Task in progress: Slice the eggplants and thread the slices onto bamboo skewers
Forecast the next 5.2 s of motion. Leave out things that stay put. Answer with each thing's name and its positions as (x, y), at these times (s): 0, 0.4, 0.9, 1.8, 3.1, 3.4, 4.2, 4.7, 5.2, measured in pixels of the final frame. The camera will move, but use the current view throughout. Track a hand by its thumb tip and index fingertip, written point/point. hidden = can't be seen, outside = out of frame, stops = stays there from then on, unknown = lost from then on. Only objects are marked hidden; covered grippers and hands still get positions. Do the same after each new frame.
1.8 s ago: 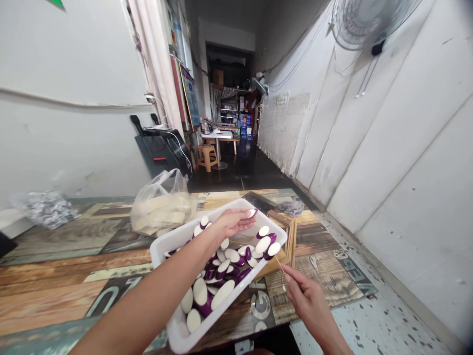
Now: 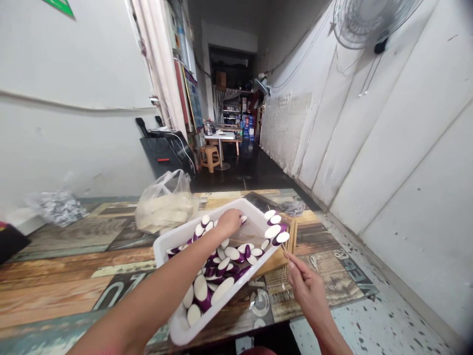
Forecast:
bamboo skewer with eggplant slices: (278, 233) (288, 235) (288, 235) (266, 244) (264, 245) (264, 244) stops
small eggplant slice: (271, 215) (280, 215) (280, 216) (256, 226) stops
small eggplant slice: (243, 219) (254, 224) (269, 231) (249, 219) (250, 213) (251, 211) (253, 212) stops
left hand: (242, 220)/(245, 220) (254, 221)/(256, 221) (270, 239)/(270, 235) (252, 217)/(250, 210) (248, 214)/(249, 211) (249, 214)/(250, 212) (250, 214)/(251, 212) stops
right hand: (290, 264)/(284, 253) (301, 269)/(294, 256) (300, 268)/(294, 257) (284, 276)/(276, 263) (282, 276)/(274, 264) (281, 275)/(273, 263) (284, 277)/(275, 263) stops

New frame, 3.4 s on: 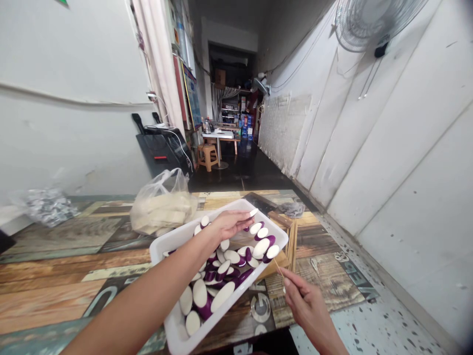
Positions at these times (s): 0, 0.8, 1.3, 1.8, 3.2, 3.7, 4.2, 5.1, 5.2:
left hand: (250, 215)/(251, 213) (252, 216)/(253, 213) (253, 216)/(254, 215) (253, 218)/(254, 216) (251, 214)/(253, 215) (253, 214)/(254, 214) (254, 216)/(255, 216) (253, 208)/(252, 211) (246, 201)/(245, 205)

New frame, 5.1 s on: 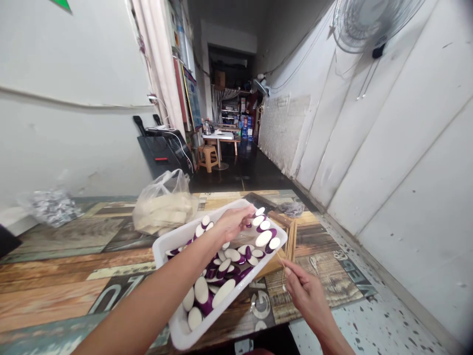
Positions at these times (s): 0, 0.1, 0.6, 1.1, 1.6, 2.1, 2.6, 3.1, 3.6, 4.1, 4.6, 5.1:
bamboo skewer with eggplant slices: (268, 239) (267, 238) (223, 232) (220, 214) (220, 218) (225, 219) (226, 221) (224, 224) (223, 226) (221, 230) (224, 224) (225, 232)
small eggplant slice: (258, 221) (257, 220) (209, 225) (208, 202) (211, 203) (214, 203) (216, 202) (214, 204) (216, 207) (214, 210) (212, 213) (210, 227)
small eggplant slice: (259, 212) (258, 211) (202, 215) (201, 192) (209, 193) (212, 193) (212, 192) (211, 193) (208, 195) (207, 198) (206, 205) (203, 220)
left hand: (253, 207)/(252, 211) (246, 201)/(245, 204) (200, 195)/(202, 189) (201, 212)/(208, 212) (230, 224)/(230, 224) (225, 216)/(228, 217) (228, 216)/(230, 218) (223, 210)/(225, 212) (217, 202)/(221, 206) (210, 200)/(212, 202) (189, 203)/(196, 203) (187, 221)/(181, 209)
right hand: (286, 270)/(277, 262) (285, 269)/(277, 264) (256, 238)/(257, 248) (248, 229)/(244, 235) (242, 245)/(235, 244) (242, 247)/(234, 243) (243, 248)/(234, 243) (243, 249)/(235, 246) (243, 249)/(235, 247) (243, 252)/(234, 249) (249, 232)/(246, 238) (244, 245)/(240, 236)

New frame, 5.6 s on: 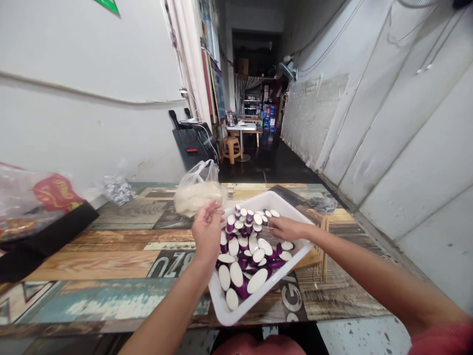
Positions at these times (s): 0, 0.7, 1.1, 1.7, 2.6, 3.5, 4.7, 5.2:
bamboo skewer: hidden hidden hidden (324, 241) (289, 243) (286, 238) (278, 220) (281, 220)
oval eggplant slice: hidden hidden hidden (277, 250) (270, 214) (271, 212) (261, 200) (268, 204)
left hand: (221, 212)/(216, 200) (266, 244)/(272, 246) (275, 251)/(279, 250) (274, 256)/(277, 255) (274, 214)/(275, 212) (269, 212)/(272, 211) (257, 202)/(258, 202) (267, 208)/(268, 208)
right hand: (273, 232)/(272, 234) (272, 237)/(270, 229) (326, 220)/(323, 222) (325, 244)/(327, 243) (302, 268)/(291, 251) (298, 261)/(287, 245) (291, 232)/(278, 227) (290, 226)/(278, 227)

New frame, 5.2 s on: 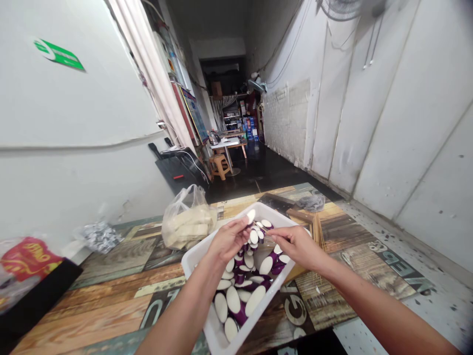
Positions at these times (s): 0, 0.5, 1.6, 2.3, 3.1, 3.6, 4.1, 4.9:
bamboo skewer: (264, 231) (270, 228) (266, 232) (267, 232) (273, 230) (272, 231) (275, 235) (277, 233)
oval eggplant slice: (251, 217) (258, 217) (249, 214) (253, 216) (263, 223) (259, 219) (261, 219) (264, 220)
left hand: (250, 222)/(251, 221) (256, 222)/(258, 218) (246, 218)/(249, 216) (250, 220)/(251, 219) (265, 228)/(265, 223) (259, 224)/(259, 221) stops
right hand: (273, 236)/(263, 239) (280, 234)/(269, 231) (285, 249)/(268, 234) (287, 246)/(269, 233) (277, 237)/(264, 229) (285, 245)/(269, 230) (292, 246)/(278, 238) (294, 246)/(281, 241)

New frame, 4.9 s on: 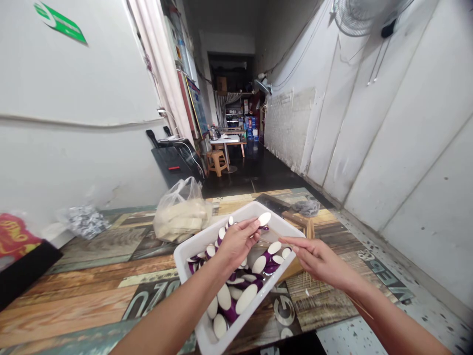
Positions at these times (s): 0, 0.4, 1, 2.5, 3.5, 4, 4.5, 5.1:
bamboo skewer: (276, 234) (276, 233) (276, 233) (273, 243) (272, 243) (274, 244) (271, 239) (276, 235)
oval eggplant slice: (263, 220) (263, 220) (265, 220) (286, 246) (290, 256) (291, 256) (286, 250) (280, 237)
large oval eggplant slice: hidden hidden hidden (255, 227) (247, 220) (251, 222) (253, 223) (266, 229)
left hand: (261, 222)/(262, 219) (261, 222)/(262, 220) (263, 224)/(265, 221) (261, 228)/(261, 219) (246, 218)/(248, 217) (251, 220)/(254, 219) (256, 222)/(259, 222) (268, 228)/(270, 224)
right hand: (292, 247)/(278, 241) (293, 249)/(279, 239) (290, 247)/(277, 239) (291, 256)/(289, 267) (298, 267)/(292, 276) (298, 266)/(297, 280) (291, 260)/(288, 271) (286, 248)/(283, 257)

